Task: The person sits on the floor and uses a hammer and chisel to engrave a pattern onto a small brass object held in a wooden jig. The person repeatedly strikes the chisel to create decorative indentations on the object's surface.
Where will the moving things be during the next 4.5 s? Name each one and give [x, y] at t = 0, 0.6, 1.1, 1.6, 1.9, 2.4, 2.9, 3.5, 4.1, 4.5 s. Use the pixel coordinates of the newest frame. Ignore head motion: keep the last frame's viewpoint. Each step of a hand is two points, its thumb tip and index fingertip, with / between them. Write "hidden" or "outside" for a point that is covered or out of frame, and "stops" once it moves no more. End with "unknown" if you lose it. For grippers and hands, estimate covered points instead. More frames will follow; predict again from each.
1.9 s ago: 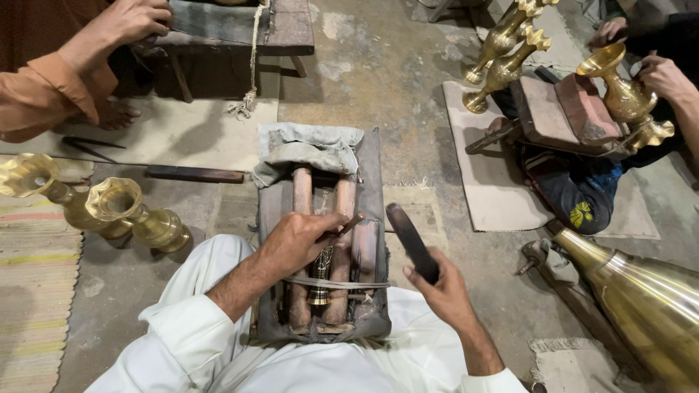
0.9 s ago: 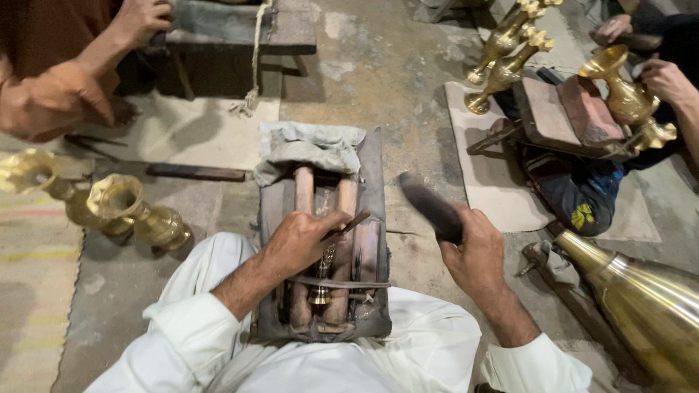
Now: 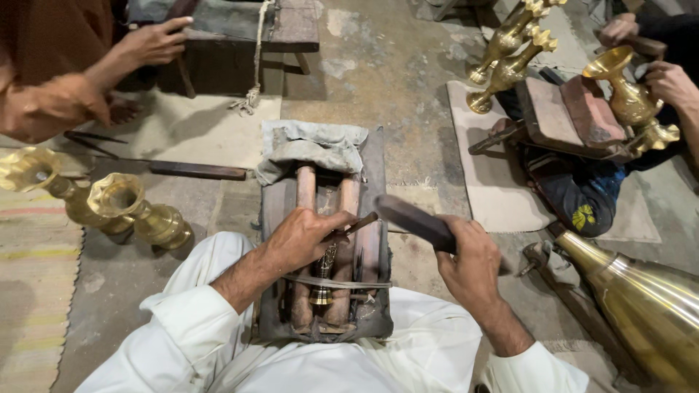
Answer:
dark wooden striking bar: [439, 233] [444, 241] [439, 231] [438, 226] [459, 212] [445, 233] [442, 236] [445, 225] [433, 267] [406, 318]
small metal chisel: [354, 227] [351, 226] [349, 225] [353, 224] [354, 224] [356, 226] [353, 227] [350, 226] [285, 220] [290, 224]
left hand: [339, 239]/[353, 220] [345, 240]/[354, 221] [335, 237]/[350, 217] [343, 238]/[353, 217] [346, 238]/[352, 218] [344, 238]/[353, 220] [343, 235]/[353, 220] [338, 241]/[349, 219] [297, 239]/[291, 218] [299, 245]/[293, 225]
right hand: [444, 248]/[442, 218] [447, 257]/[441, 227] [442, 239]/[437, 210] [445, 243]/[442, 214] [439, 232]/[449, 216] [446, 242]/[444, 220] [448, 251]/[444, 221] [449, 239]/[442, 209] [424, 264]/[419, 261] [391, 309]/[387, 306]

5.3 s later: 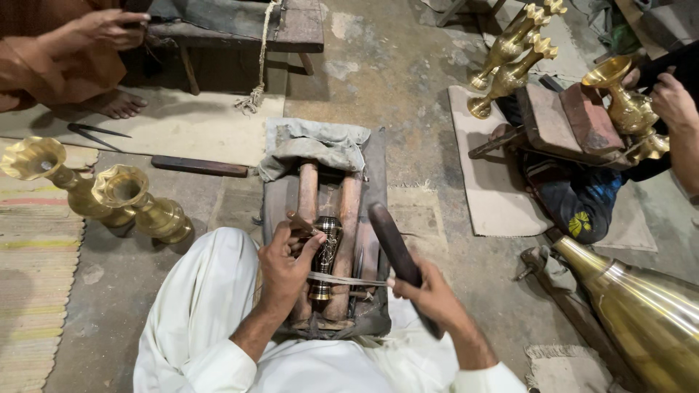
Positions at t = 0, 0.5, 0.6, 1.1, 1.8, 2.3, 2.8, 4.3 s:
dark wooden striking bar: [405, 269] [366, 200] [399, 202] [401, 208] [411, 211] [385, 210] [338, 215] [429, 182]
small metal chisel: [304, 227] [305, 230] [308, 234] [313, 237] [287, 215] [291, 214] [270, 225] [316, 236]
left hand: [321, 238]/[309, 226] [321, 237]/[304, 232] [321, 240]/[309, 227] [325, 242]/[312, 231] [309, 227]/[294, 208] [310, 226]/[299, 211] [290, 237]/[277, 220] [322, 235]/[312, 223]
right hand: [390, 282]/[396, 264] [377, 205]/[368, 175] [393, 201]/[364, 178] [405, 216]/[385, 187] [411, 224]/[398, 194] [385, 227]/[381, 203] [320, 235]/[327, 218] [409, 180]/[405, 175]

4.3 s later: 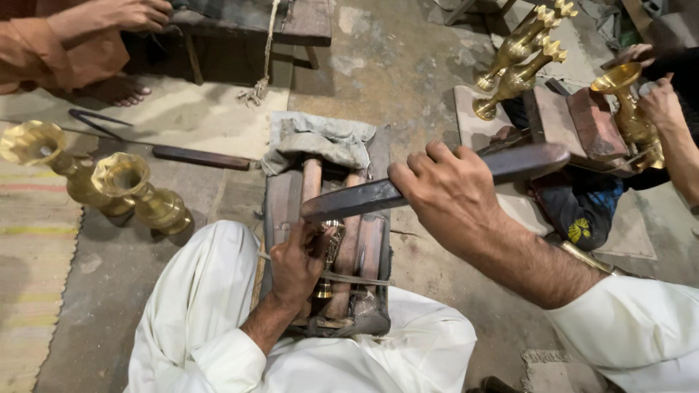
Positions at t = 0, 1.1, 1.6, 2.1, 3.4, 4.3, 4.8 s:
dark wooden striking bar: [435, 182] [411, 189] [441, 202] [350, 218] [417, 212] [435, 206] [422, 199]
small metal chisel: [318, 233] [317, 233] [321, 242] [273, 216] [325, 234] [328, 242] [330, 240]
left hand: [324, 232]/[314, 219] [327, 236]/[316, 216] [325, 235]/[320, 234] [295, 226]/[281, 213] [331, 239]/[322, 219] stops
right hand: [415, 179]/[411, 174] [408, 187]/[402, 173] [428, 198]/[421, 191] [328, 236]/[338, 216] [421, 225]/[410, 199] [433, 206]/[419, 190] [433, 207]/[422, 185]

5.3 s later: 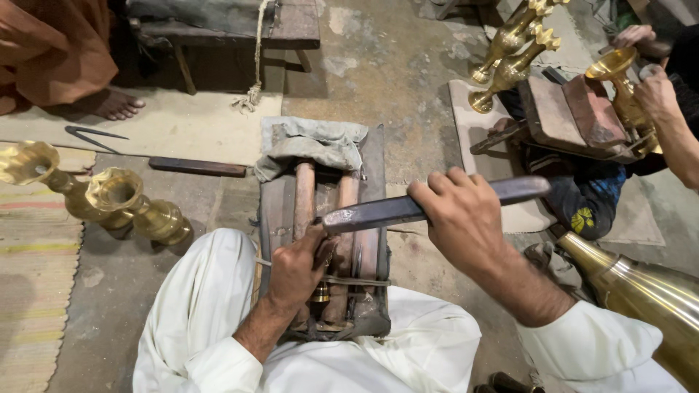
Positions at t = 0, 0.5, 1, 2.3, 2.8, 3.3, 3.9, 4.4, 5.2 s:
dark wooden striking bar: [435, 204] [430, 217] [340, 224] [411, 207] [417, 203] [426, 201] [427, 203] [442, 216] [432, 223]
small metal chisel: [327, 245] [305, 236] [272, 239] [324, 245] [325, 245] [325, 242] [327, 242] [336, 234] [337, 236]
left hand: [331, 245]/[323, 225] [319, 236]/[309, 225] [292, 252]/[281, 233] [329, 246]/[326, 229] [330, 245]/[325, 225] [328, 245]/[322, 221] [327, 248]/[321, 220] [323, 246]/[335, 220] [317, 250]/[338, 221]
right hand: [430, 204]/[416, 189] [429, 226]/[420, 201] [316, 236]/[332, 217] [416, 220]/[411, 197] [423, 208]/[409, 187] [422, 206]/[407, 184] [427, 206]/[411, 188] [442, 222]/[432, 201] [437, 230]/[427, 206]

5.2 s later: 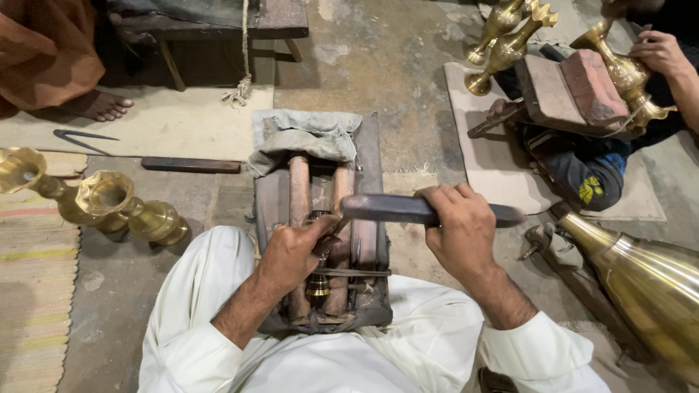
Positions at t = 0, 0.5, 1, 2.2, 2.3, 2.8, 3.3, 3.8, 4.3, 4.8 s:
dark wooden striking bar: [430, 212] [431, 213] [429, 208] [440, 225] [432, 227] [433, 214] [429, 212] [438, 218] [436, 218] [436, 208]
small metal chisel: [335, 229] [335, 228] [339, 225] [325, 217] [324, 219] [336, 233] stops
left hand: [316, 243]/[335, 214] [312, 247]/[333, 214] [316, 244]/[336, 213] [331, 231]/[327, 206] [328, 237]/[321, 214] [329, 246]/[334, 226] stops
right hand: [436, 218]/[424, 195] [435, 220]/[424, 195] [430, 216]/[424, 194] [440, 237]/[434, 212] [431, 242]/[430, 220] [421, 222]/[429, 204] [436, 226]/[422, 199] [432, 224]/[426, 199] [436, 225]/[427, 198] [442, 223]/[436, 195]

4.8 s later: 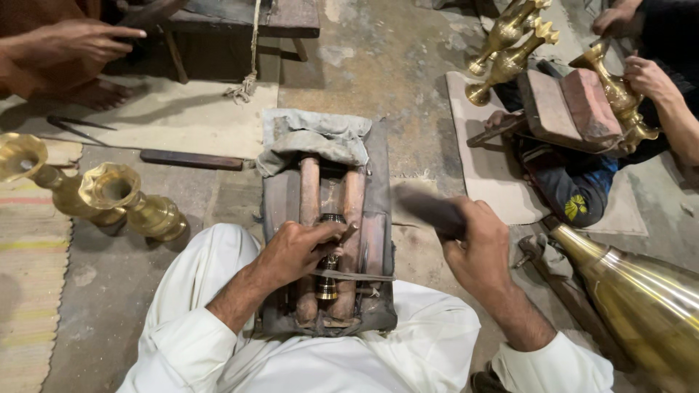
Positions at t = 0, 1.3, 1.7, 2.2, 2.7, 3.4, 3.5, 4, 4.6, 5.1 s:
dark wooden striking bar: [446, 216] [401, 309] [369, 226] [348, 219] [383, 214] [423, 206] [417, 205] [437, 195] [431, 194] [418, 193]
small metal chisel: [344, 235] [311, 217] [295, 236] [292, 234] [306, 242] [317, 254] [318, 256] [318, 246] [316, 250] [311, 246]
left hand: [335, 252]/[344, 230] [322, 245]/[318, 218] [308, 258]/[302, 232] [306, 254]/[298, 229] [326, 248]/[312, 237] [326, 251]/[316, 234] [324, 249]/[315, 228] [327, 252]/[318, 237] [330, 250]/[318, 239] [318, 250]/[310, 240]
right hand: [450, 232]/[447, 204] [379, 309]/[384, 301] [349, 242]/[364, 223] [319, 229]/[345, 212] [382, 236]/[378, 209] [403, 204]/[379, 186] [410, 205]/[386, 186] [415, 197]/[396, 182] [412, 199]/[398, 185] [407, 199]/[391, 184]

